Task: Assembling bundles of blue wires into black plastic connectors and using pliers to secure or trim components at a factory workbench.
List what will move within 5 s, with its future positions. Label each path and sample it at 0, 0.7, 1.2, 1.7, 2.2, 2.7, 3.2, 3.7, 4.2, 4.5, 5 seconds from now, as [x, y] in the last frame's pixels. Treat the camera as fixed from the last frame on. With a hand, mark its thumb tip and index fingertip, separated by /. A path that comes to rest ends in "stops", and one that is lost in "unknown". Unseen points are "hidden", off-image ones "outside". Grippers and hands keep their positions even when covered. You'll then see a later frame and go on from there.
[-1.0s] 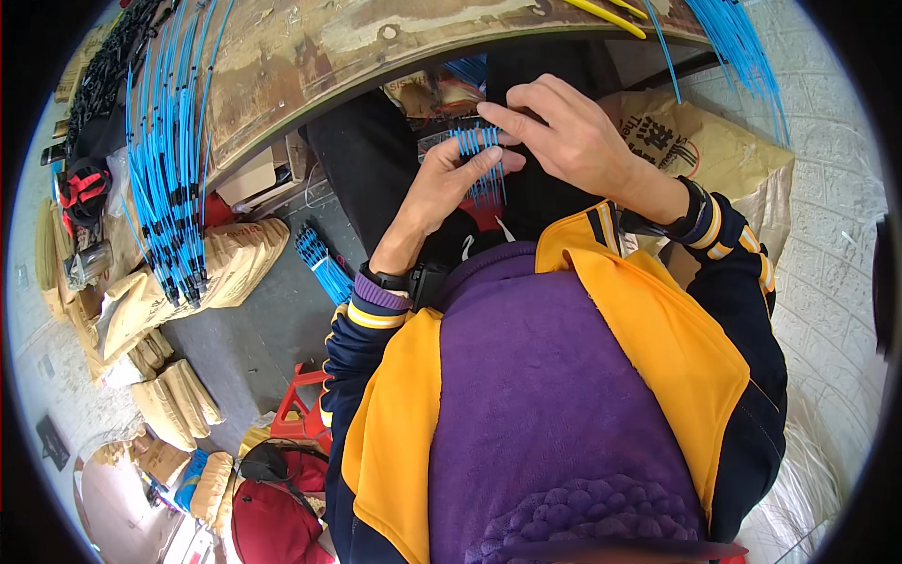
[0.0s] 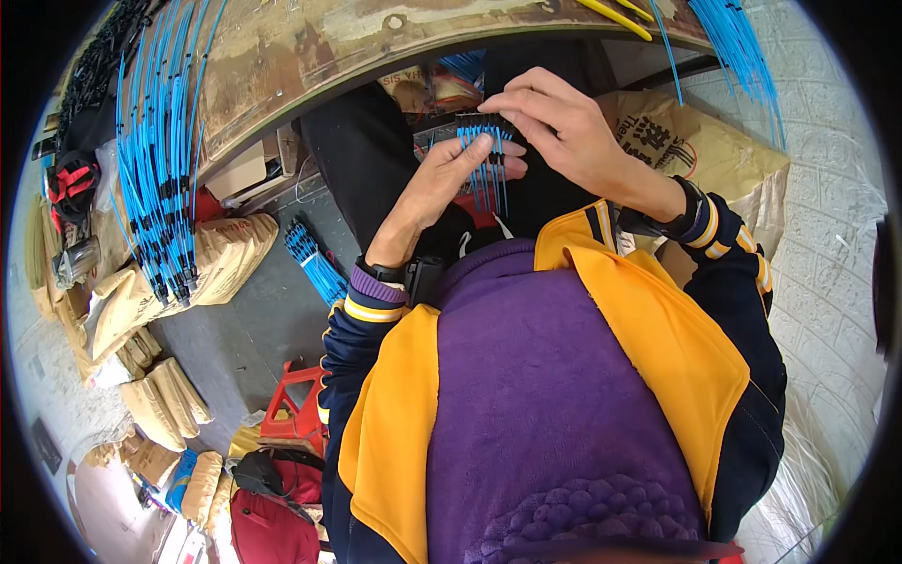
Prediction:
bundle of blue wires with black tips: [483, 147] [458, 128] [430, 47] [413, 24] [403, 18] [404, 19] stops
left hand: [488, 136]/[516, 152] [487, 123]/[501, 116] [457, 57]/[471, 35] [449, 45]/[467, 26] [435, 32]/[453, 16] unknown
right hand: [515, 118]/[492, 106] outside outside outside outside outside outside outside outside outside outside

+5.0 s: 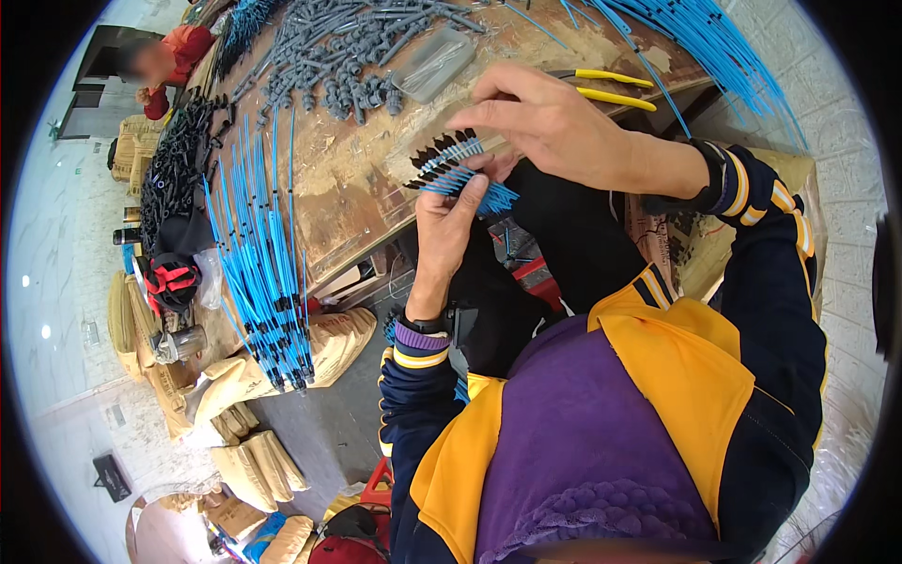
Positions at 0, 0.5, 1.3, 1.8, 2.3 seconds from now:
right hand: [501, 125]/[460, 117] [495, 128]/[459, 113] [486, 135]/[450, 109] [488, 140]/[446, 113] [487, 119]/[460, 102]

